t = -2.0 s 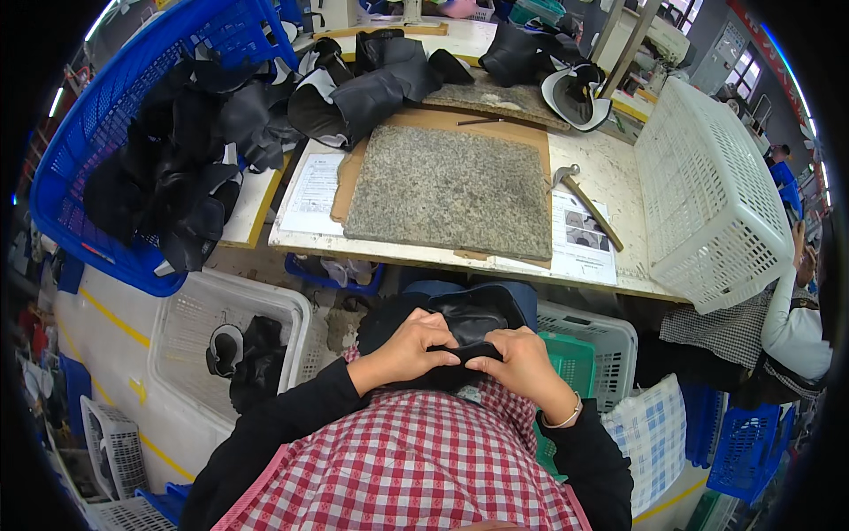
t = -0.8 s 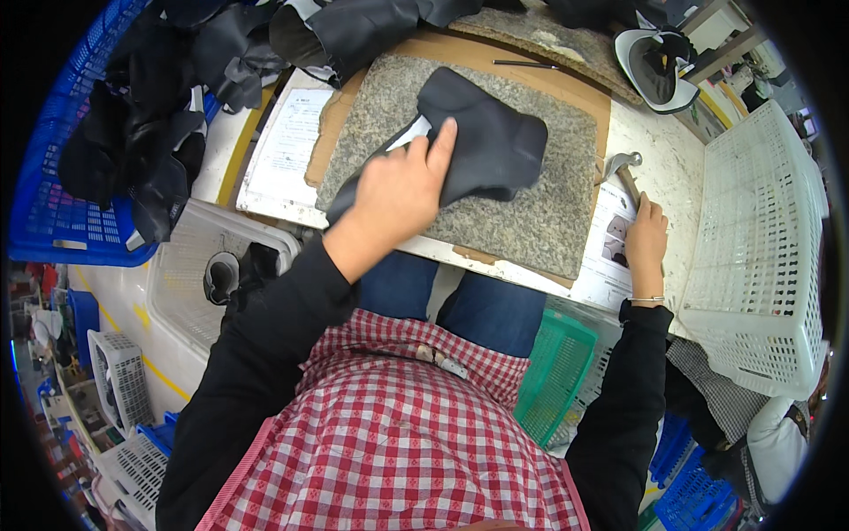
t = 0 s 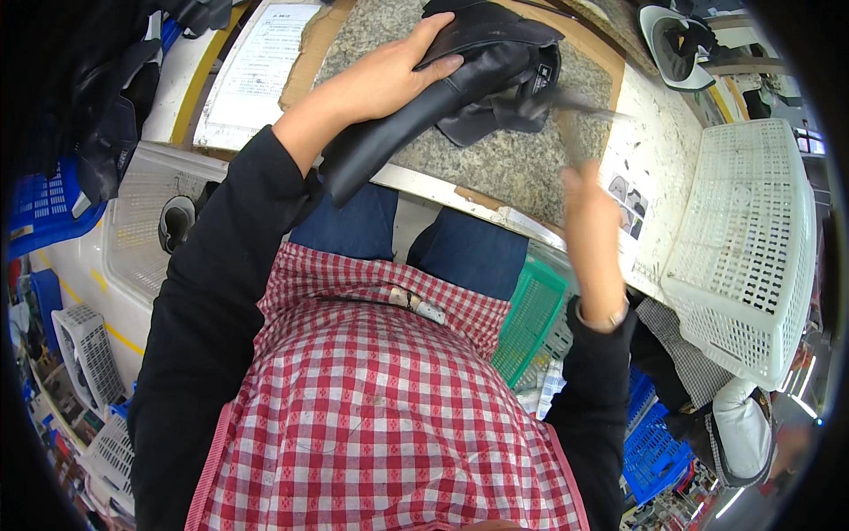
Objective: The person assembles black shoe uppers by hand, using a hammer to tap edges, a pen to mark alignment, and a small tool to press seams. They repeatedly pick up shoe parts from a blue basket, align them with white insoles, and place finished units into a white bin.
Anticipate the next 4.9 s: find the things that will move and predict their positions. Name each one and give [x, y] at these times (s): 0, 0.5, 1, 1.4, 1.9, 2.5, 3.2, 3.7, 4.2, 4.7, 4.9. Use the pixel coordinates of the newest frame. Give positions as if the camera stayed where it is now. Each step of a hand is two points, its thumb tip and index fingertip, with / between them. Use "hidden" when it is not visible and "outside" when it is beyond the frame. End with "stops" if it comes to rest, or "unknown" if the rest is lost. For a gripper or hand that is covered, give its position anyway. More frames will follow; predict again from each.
wooden-handled hammer: [573, 135] [590, 114] [558, 122] [523, 133] [580, 114] [553, 109] [588, 170] [563, 187] [587, 152] [581, 155] [533, 145]
black shoe upper: [464, 77] [459, 82] [459, 82] [460, 87] [459, 86] [453, 67] [572, 95] [535, 87] [532, 108] [534, 99] [536, 96]
left hand: [457, 63]/[447, 18] [450, 67]/[441, 17] [449, 63]/[442, 8] [443, 64]/[429, 9] [437, 65]/[435, 20] [425, 64]/[436, 13] [527, 64]/[625, 51] [474, 45]/[522, 25] [533, 60]/[547, 42] [549, 66]/[571, 42] [538, 59]/[554, 30]
right hand: [571, 170]/[586, 175] [552, 159]/[569, 167] [543, 164]/[562, 171] [527, 176]/[546, 182] [551, 164]/[568, 172] [543, 173]/[557, 175] [558, 222]/[551, 203] [557, 228]/[562, 234] [567, 190]/[580, 201] [572, 195]/[582, 207] [538, 174]/[556, 184]

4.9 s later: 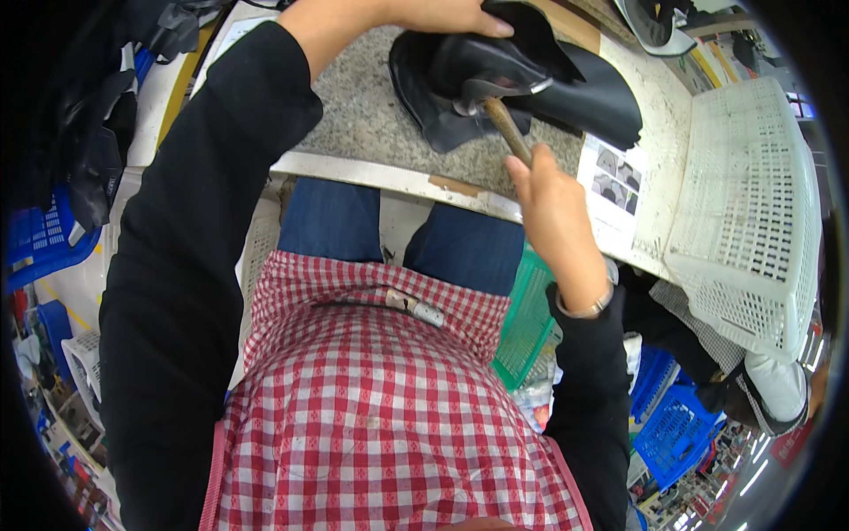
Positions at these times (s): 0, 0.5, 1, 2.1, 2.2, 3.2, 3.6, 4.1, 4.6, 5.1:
wooden-handled hammer: [503, 122] [493, 156] [527, 199] [542, 241] [530, 229] [477, 107] [476, 90] [485, 90] [512, 109] [517, 125]
black shoe upper: [504, 73] [517, 77] outside hidden hidden hidden hidden hidden hidden hidden
black shoe upper: outside outside outside outside [136, 24] [482, 53] [474, 52] [473, 54] [474, 47] [453, 62]
left hand: [496, 34]/[513, 3] [453, 57]/[485, 25] unknown
right hand: [511, 151]/[534, 161] [496, 195]/[515, 195] [522, 238]/[535, 245] [534, 278]/[549, 283] [525, 266]/[540, 269] [497, 140]/[519, 148] [496, 131]/[521, 141] [503, 123]/[527, 133] [509, 141]/[530, 149] [539, 218]/[554, 211]

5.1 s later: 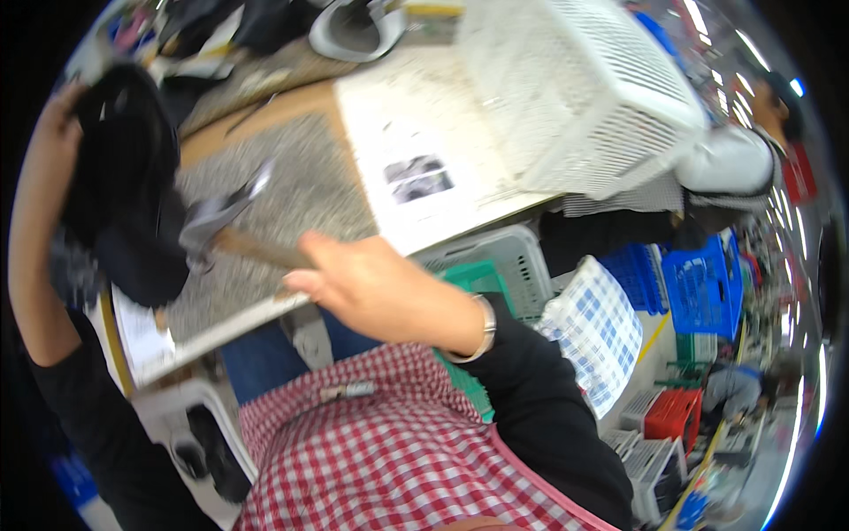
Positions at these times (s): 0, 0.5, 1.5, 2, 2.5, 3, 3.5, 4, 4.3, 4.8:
wooden-handled hammer: [249, 243] [286, 236] [303, 200] [321, 214] [334, 274] [332, 221] [415, 168] [394, 187] stops
black pen: [251, 114] [251, 114] [251, 114] [251, 114] [251, 114] [251, 114] [251, 114] [251, 114] [248, 122] [308, 84]
black shoe upper: [230, 218] [225, 237] [251, 229] [253, 225] [199, 235] [137, 29] hidden hidden hidden hidden
black shoe upper: [73, 271] [73, 271] [73, 271] [73, 271] [73, 271] [73, 271] [69, 251] [176, 227] [182, 225] [186, 232]
right hand: [304, 281]/[328, 263] [310, 259]/[326, 249] [326, 221]/[346, 215] [346, 239]/[362, 228] [343, 296]/[360, 291] [353, 237]/[365, 227] [423, 191]/[434, 170] [307, 143]/[296, 131] [263, 118]/[260, 114] [313, 75]/[297, 85]

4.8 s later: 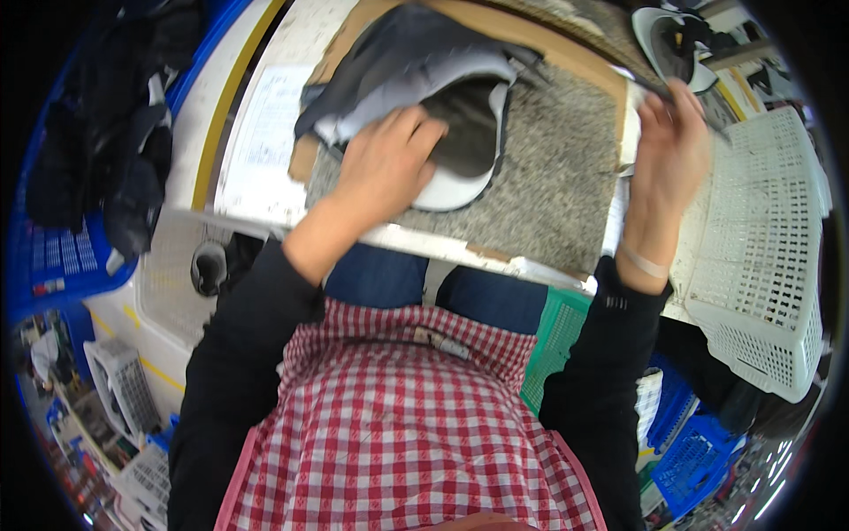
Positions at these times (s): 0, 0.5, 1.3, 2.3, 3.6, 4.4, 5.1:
black pen: [670, 102] [557, 228] [540, 209] [583, 245] [524, 190] [504, 116] [523, 129]
black shoe upper: [418, 100] [453, 127] [449, 135] [589, 126] stops
black shoe upper: [135, 186] [135, 186] [135, 186] [146, 170] [384, 115] [340, 101] [394, 166]
black shoe upper: hidden hidden hidden hidden [212, 137] [229, 111] [226, 75]
left hand: [427, 160]/[441, 128] [482, 144]/[480, 120] [484, 145]/[480, 121] [110, 186]/[113, 189] [424, 177]/[448, 137] [163, 110]/[153, 102] [360, 56]/outside
right hand: [670, 93]/[646, 80] [505, 190]/[525, 195] [491, 184]/[511, 203] [565, 195]/[546, 200] [473, 161]/[489, 182] [460, 91]/[464, 87] [513, 88]/[507, 91]

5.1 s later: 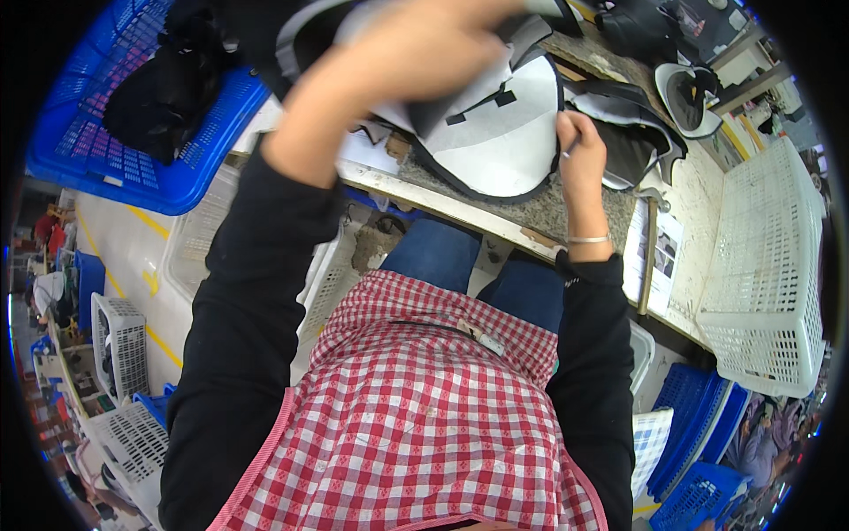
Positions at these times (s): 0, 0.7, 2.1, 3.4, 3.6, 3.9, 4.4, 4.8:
black pen: [570, 143] [570, 208] [649, 189] [599, 202] [554, 198] [563, 193] [528, 190] [537, 187]
black shoe upper: [497, 133] [502, 181] [532, 160] [538, 99] stops
black shoe upper: [385, 46] [504, 116] [590, 90] [585, 27] stops
left hand: [493, 60]/[494, 27] [507, 194]/[503, 164] [554, 21]/[577, 29] [379, 128]/[395, 104] [398, 190]/[404, 163] [460, 174]/[456, 148] [463, 160]/[455, 144] [472, 170]/[465, 136]
right hand: [565, 115]/[560, 118] [533, 184]/[546, 197] [631, 136]/[652, 122] [573, 138]/[565, 125] [543, 155]/[528, 139] [538, 164]/[527, 160] [487, 172]/[504, 186] [501, 172]/[513, 188]

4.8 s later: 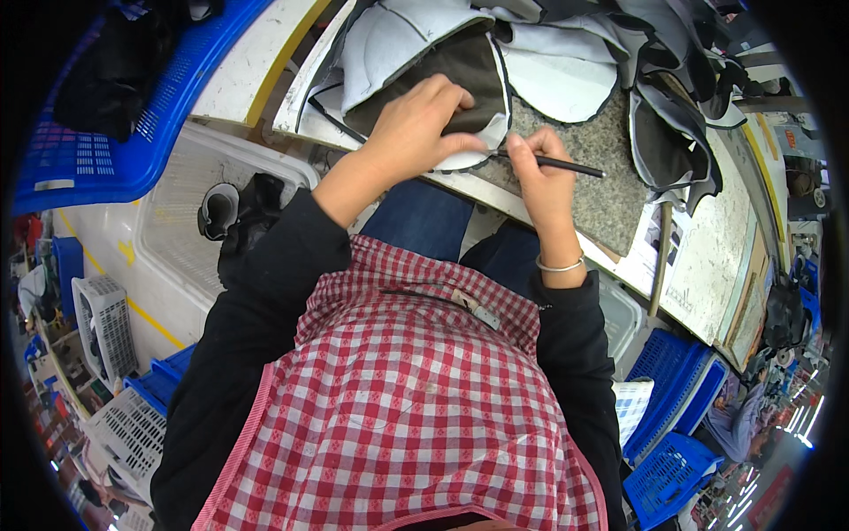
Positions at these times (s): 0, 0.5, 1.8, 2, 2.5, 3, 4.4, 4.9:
black pen: [552, 162] [598, 262] [516, 137] [478, 124] [565, 119] [567, 193] [666, 228] [662, 214]
black shoe upper: [422, 77] [447, 41] [680, 152] stops
black shoe upper: hidden hidden outside [341, 26] [478, 66] [471, 85] [660, 65] [641, 114]
left hand: [478, 136]/[473, 95] outside unknown
right hand: [512, 140]/[524, 159] [573, 225]/[574, 236] [464, 106]/[496, 63] [445, 87]/[413, 81] [538, 101]/[547, 88] [523, 167]/[535, 178] [652, 182]/[647, 184] [633, 180]/[636, 171]

